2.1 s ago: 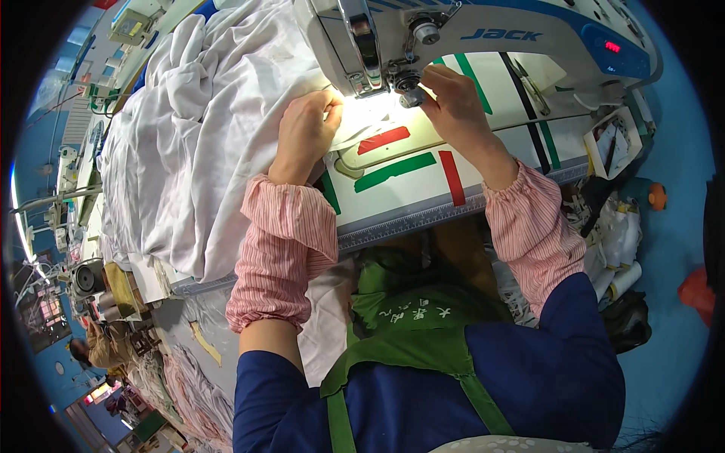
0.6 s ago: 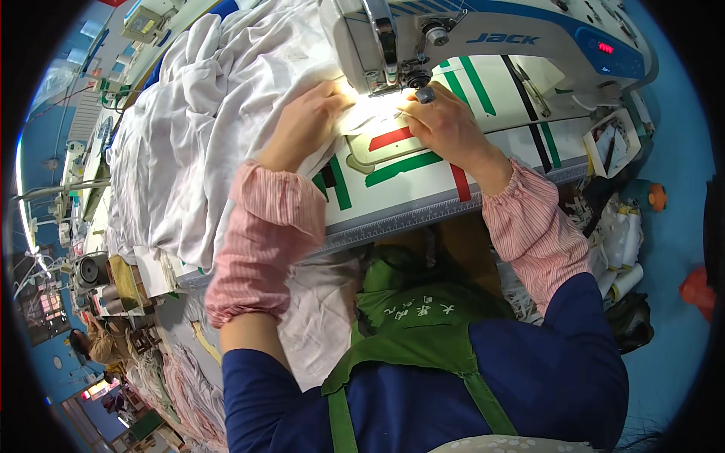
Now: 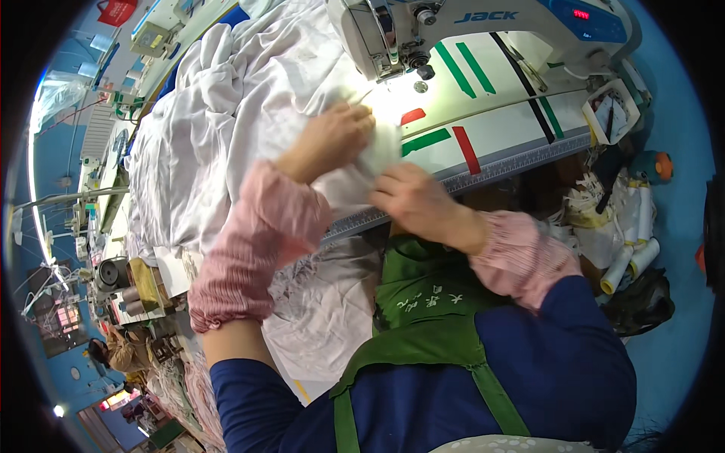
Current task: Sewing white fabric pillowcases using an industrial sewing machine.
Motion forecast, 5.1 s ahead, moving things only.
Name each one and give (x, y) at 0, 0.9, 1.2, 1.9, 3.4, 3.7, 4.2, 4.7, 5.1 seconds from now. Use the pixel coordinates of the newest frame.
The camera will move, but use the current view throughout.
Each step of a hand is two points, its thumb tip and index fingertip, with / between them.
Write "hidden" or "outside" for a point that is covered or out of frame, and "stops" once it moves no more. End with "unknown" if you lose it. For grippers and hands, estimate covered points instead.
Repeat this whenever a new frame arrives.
white fabric pillowcase: (266, 119) (282, 158) (262, 160) (346, 236) (357, 274) (357, 249) (339, 206) (350, 170) (347, 157)
left hand: (372, 137)/(380, 126) (314, 230)/(306, 199) (243, 242)/(244, 229) (342, 180)/(334, 164) (429, 387)/(441, 379) (443, 374)/(451, 367) (402, 151)/(405, 118) (363, 104)/(361, 89) (336, 67)/(337, 57)
right hand: (385, 201)/(380, 196) (413, 129)/(421, 130) (407, 112)/(397, 108) (448, 348)/(439, 324) (442, 268)/(441, 267) (467, 326)/(468, 324) (459, 307)/(453, 302) (448, 268)/(442, 263) (444, 235)/(435, 228)

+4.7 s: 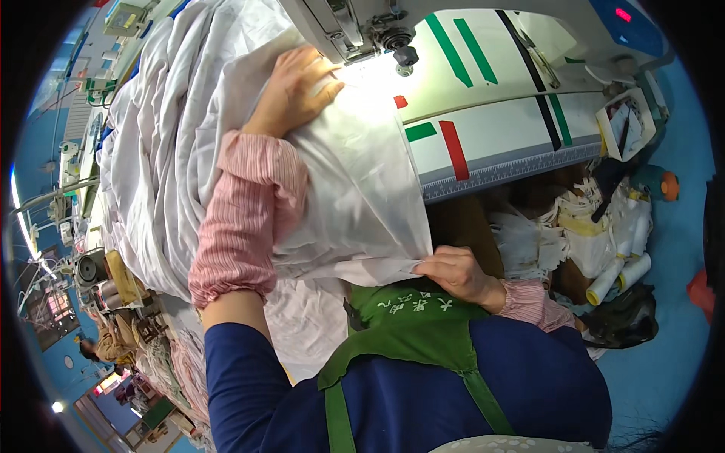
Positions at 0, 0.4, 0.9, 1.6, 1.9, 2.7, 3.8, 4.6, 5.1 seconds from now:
white fabric pillowcase: (317, 164) (315, 149) (309, 135) (316, 132) (291, 161) (303, 198) (304, 157) (324, 299) (341, 309)
left hand: (337, 85)/(335, 68) (310, 41)/(311, 30) (291, 5)/outside outside (308, 42)/(302, 22) (263, 104)/(246, 84) (250, 41)/(232, 34) (414, 371)/(434, 361) (414, 368)/(429, 362)
right hand: (425, 273)/(418, 269) (422, 241)/(412, 235) (411, 190)/(397, 180) (396, 110)/(387, 98) (342, 224)/(346, 191) (418, 346)/(408, 344) (422, 321)/(412, 309) (436, 384)/(437, 369) (443, 386)/(442, 385)

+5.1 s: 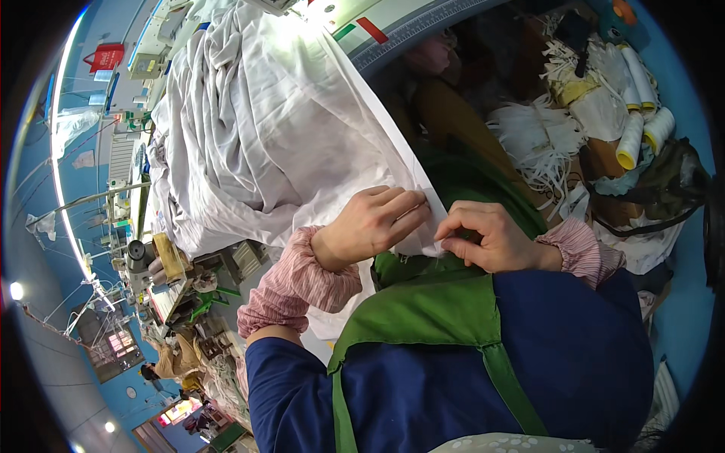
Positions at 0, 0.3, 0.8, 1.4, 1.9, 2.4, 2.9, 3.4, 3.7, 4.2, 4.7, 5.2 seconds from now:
white fabric pillowcase: (294, 130) (300, 133) (303, 133) (285, 113) (278, 106) (283, 90) (282, 88) (280, 90) (290, 93) (299, 121) (277, 139) (271, 155)
left hand: (408, 228)/(421, 212) (407, 239)/(422, 223) (382, 239)/(400, 219) (417, 230)/(428, 215) (359, 157)/(360, 138) (277, 89)/(259, 74) (258, 66)/(244, 58) (244, 49)/(232, 45) (234, 50)/(230, 49) (223, 49)/(221, 45) (361, 157)/(355, 151) (392, 214)/(389, 210)
right hand: (449, 246)/(444, 239) (456, 238)/(453, 235) (462, 240)/(457, 235) (412, 137)/(399, 132) (429, 179)/(418, 173) (407, 133)/(396, 129) (377, 85)/(361, 80) (345, 49)/(331, 50) (337, 38)/(327, 43) (393, 103)/(379, 99) (361, 148)/(360, 137) (414, 189)/(411, 190)

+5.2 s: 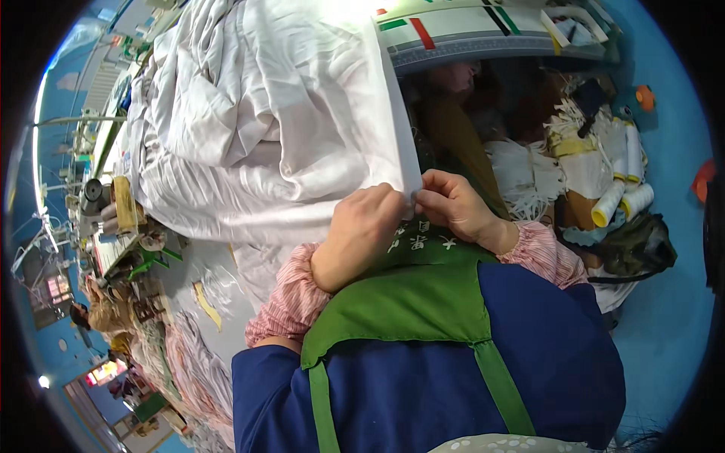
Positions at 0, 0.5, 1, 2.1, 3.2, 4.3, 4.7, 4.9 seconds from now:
white fabric pillowcase: (283, 119) (288, 93) (304, 67) (303, 49) (278, 93) (296, 79) (295, 67) (295, 59)
left hand: (392, 214)/(391, 209) (405, 214)/(411, 205) (304, 83)/(287, 60) (285, 21)/(274, 5) (367, 135)/(361, 128) (327, 105)/(312, 90) (277, 81)/(255, 65) (268, 61)/(247, 50)
right hand: (418, 195)/(415, 195) (433, 174)/(429, 165) (424, 152)/(416, 147) (389, 49)/(373, 41) (420, 138)/(413, 131) (437, 169)/(427, 161) (421, 139)/(415, 130) (415, 116)/(406, 107)

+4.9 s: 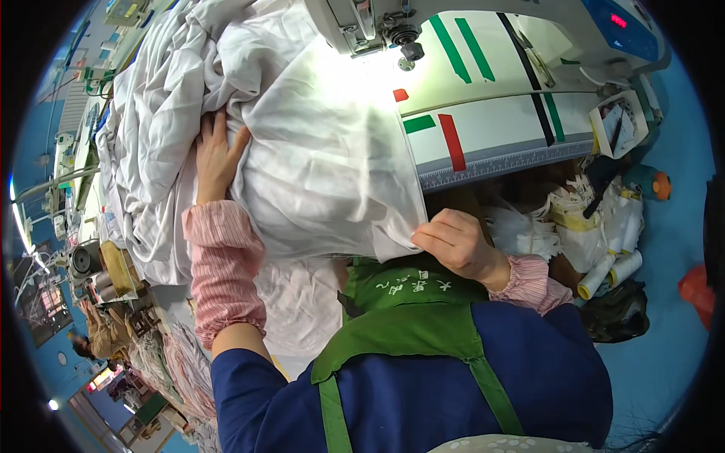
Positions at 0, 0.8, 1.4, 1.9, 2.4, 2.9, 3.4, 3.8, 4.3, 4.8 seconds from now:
white fabric pillowcase: (283, 147) (279, 131) (275, 119) (265, 147) (273, 143) (279, 132) (271, 122) (243, 113) (213, 106) (207, 108)
left hand: (248, 128)/(220, 107) (229, 49)/(216, 37) (220, 31)/(217, 19) (376, 178)/(380, 162) (384, 173)/(383, 167) (396, 175)/(402, 166) (396, 186)/(403, 170) (378, 141)/(385, 129) (359, 94)/(363, 85) (355, 88)/(359, 77)
right hand: (427, 243)/(419, 237) (407, 138)/(397, 133) (426, 188)/(412, 172) (434, 184)/(421, 175) (425, 187)/(415, 172) (409, 196)/(401, 172) (429, 182)/(414, 166) (414, 141)/(398, 129) (395, 94)/(381, 82) (399, 92)/(393, 75)

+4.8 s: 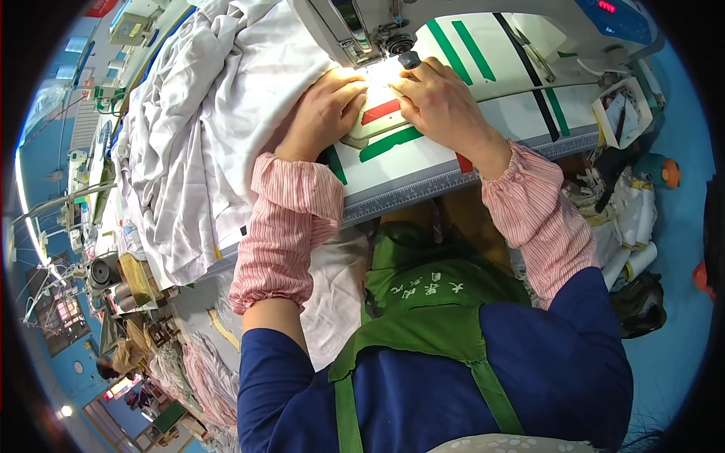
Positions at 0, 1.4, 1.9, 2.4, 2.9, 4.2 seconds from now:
white fabric pillowcase: (221, 125) (240, 136) (238, 138) (249, 146) stops
left hand: (362, 97)/(364, 86) (389, 127)/(367, 104) (373, 143)/(373, 108) (431, 264)/(449, 244) (452, 268)/(469, 254) (302, 87)/(294, 90)
right hand: (404, 98)/(397, 83) (429, 182)/(419, 177) (474, 260)/(471, 252) (548, 250)/(547, 255) (546, 251)/(546, 255) (500, 130)/(509, 122)

